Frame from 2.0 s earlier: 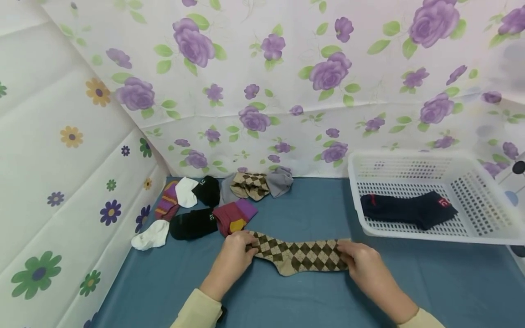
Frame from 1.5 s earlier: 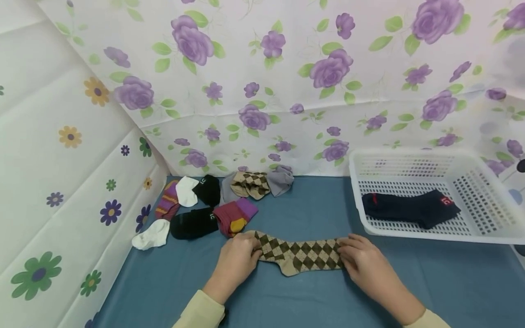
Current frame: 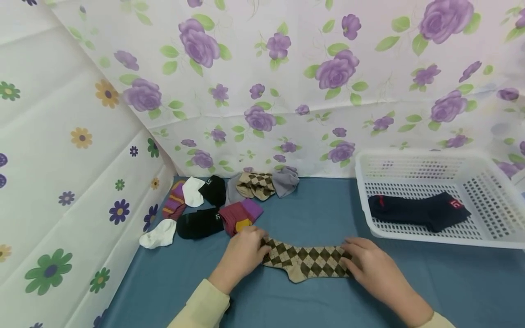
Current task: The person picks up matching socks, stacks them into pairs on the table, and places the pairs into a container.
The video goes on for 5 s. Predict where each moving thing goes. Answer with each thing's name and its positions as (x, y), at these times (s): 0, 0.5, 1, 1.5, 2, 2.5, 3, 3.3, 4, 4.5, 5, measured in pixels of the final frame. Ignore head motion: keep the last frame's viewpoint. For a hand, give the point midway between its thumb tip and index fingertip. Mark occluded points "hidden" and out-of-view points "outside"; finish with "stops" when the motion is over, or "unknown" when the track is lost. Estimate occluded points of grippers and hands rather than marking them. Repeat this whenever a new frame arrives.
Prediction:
brown argyle sock: (256, 186) (256, 186) (269, 187) (268, 185) (258, 174) (281, 180) (306, 213) (318, 222) (316, 224) (312, 216) (321, 237)
left hand: (265, 239) (261, 190) (268, 186) (260, 186) (249, 169) (258, 172) (292, 203) (317, 220) (308, 213) (302, 205) (311, 214)
right hand: (334, 253) (327, 239) (324, 235) (324, 239) (322, 240) (318, 233) (308, 226) (311, 223) (314, 219) (314, 218) (320, 213)

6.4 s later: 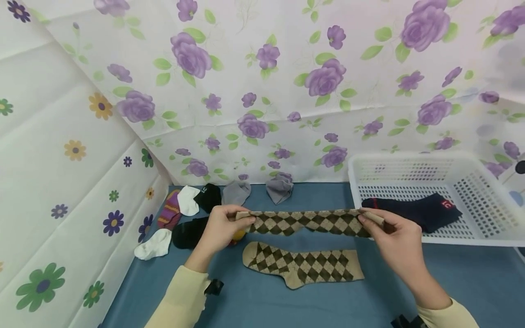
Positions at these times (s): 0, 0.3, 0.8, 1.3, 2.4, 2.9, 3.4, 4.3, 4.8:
brown argyle sock: (305, 222) (300, 234) (298, 262) stops
left hand: (251, 215) (244, 220) (246, 239) (248, 244) (268, 255) (266, 256) (263, 252) (252, 244) (252, 244)
right hand: (356, 213) (353, 224) (346, 253) (343, 253) (328, 260) (329, 262) (330, 259) (343, 253) (343, 255)

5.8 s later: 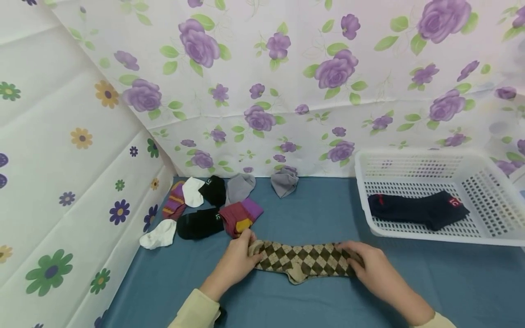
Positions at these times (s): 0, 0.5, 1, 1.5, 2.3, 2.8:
brown argyle sock: (302, 264) (300, 263) (305, 238) (312, 220) (353, 187) (393, 184)
brown argyle sock: (302, 260) (300, 258) (305, 234) (312, 216) (352, 184) (393, 181)
left hand: (258, 245) (254, 238) (256, 226) (261, 210) (295, 181) (334, 178)
right hand: (336, 252) (341, 253) (351, 227) (365, 209) (414, 177) (456, 170)

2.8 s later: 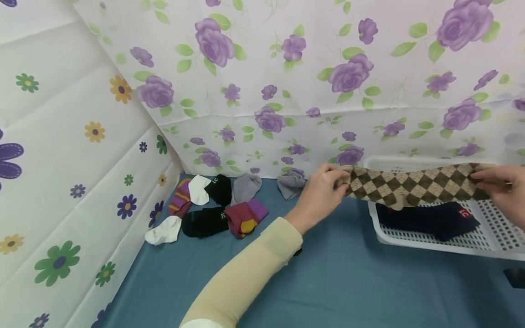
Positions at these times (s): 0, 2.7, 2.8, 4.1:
brown argyle sock: (404, 191) (434, 219) stops
brown argyle sock: (404, 188) (434, 216) (435, 217) (437, 214)
left hand: (344, 182) (385, 211) (384, 209) (305, 200)
right hand: (470, 179) (461, 214) (460, 211) (341, 209)

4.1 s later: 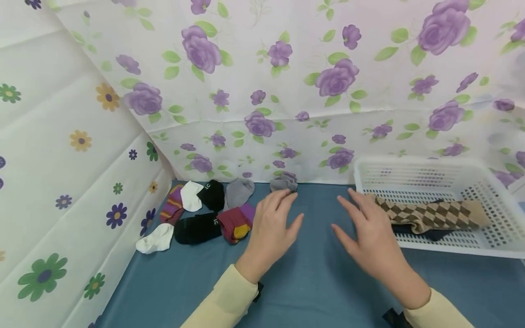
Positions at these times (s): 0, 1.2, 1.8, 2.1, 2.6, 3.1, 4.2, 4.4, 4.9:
gray ankle sock: (284, 183) (288, 186) (290, 194) (293, 211) (305, 231) (312, 229) (307, 235) (307, 242) (304, 245)
left hand: (296, 203) (287, 189) (288, 196) (289, 213) (299, 221) (305, 220) (303, 218) (306, 222) (305, 224)
right hand: (331, 212) (319, 240) (317, 243) (316, 242) (314, 232) (315, 231) (317, 220) (321, 215) (316, 216)

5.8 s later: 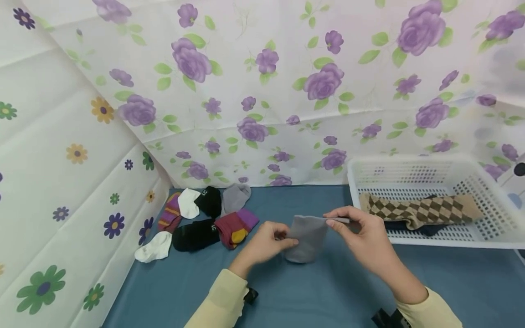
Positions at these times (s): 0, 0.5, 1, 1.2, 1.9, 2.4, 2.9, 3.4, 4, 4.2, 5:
gray ankle sock: (307, 237) (304, 239) (301, 245) (300, 253) (300, 253) (300, 254) (301, 253) (300, 253) stops
left hand: (290, 242) (273, 222) (277, 237) (282, 250) (280, 244) (276, 251) (278, 250) (277, 250) (276, 243) (263, 213) (240, 189)
right hand: (322, 218) (315, 231) (310, 243) (312, 250) (312, 253) (315, 256) (318, 259) (320, 261) (316, 253) (313, 244) (306, 243)

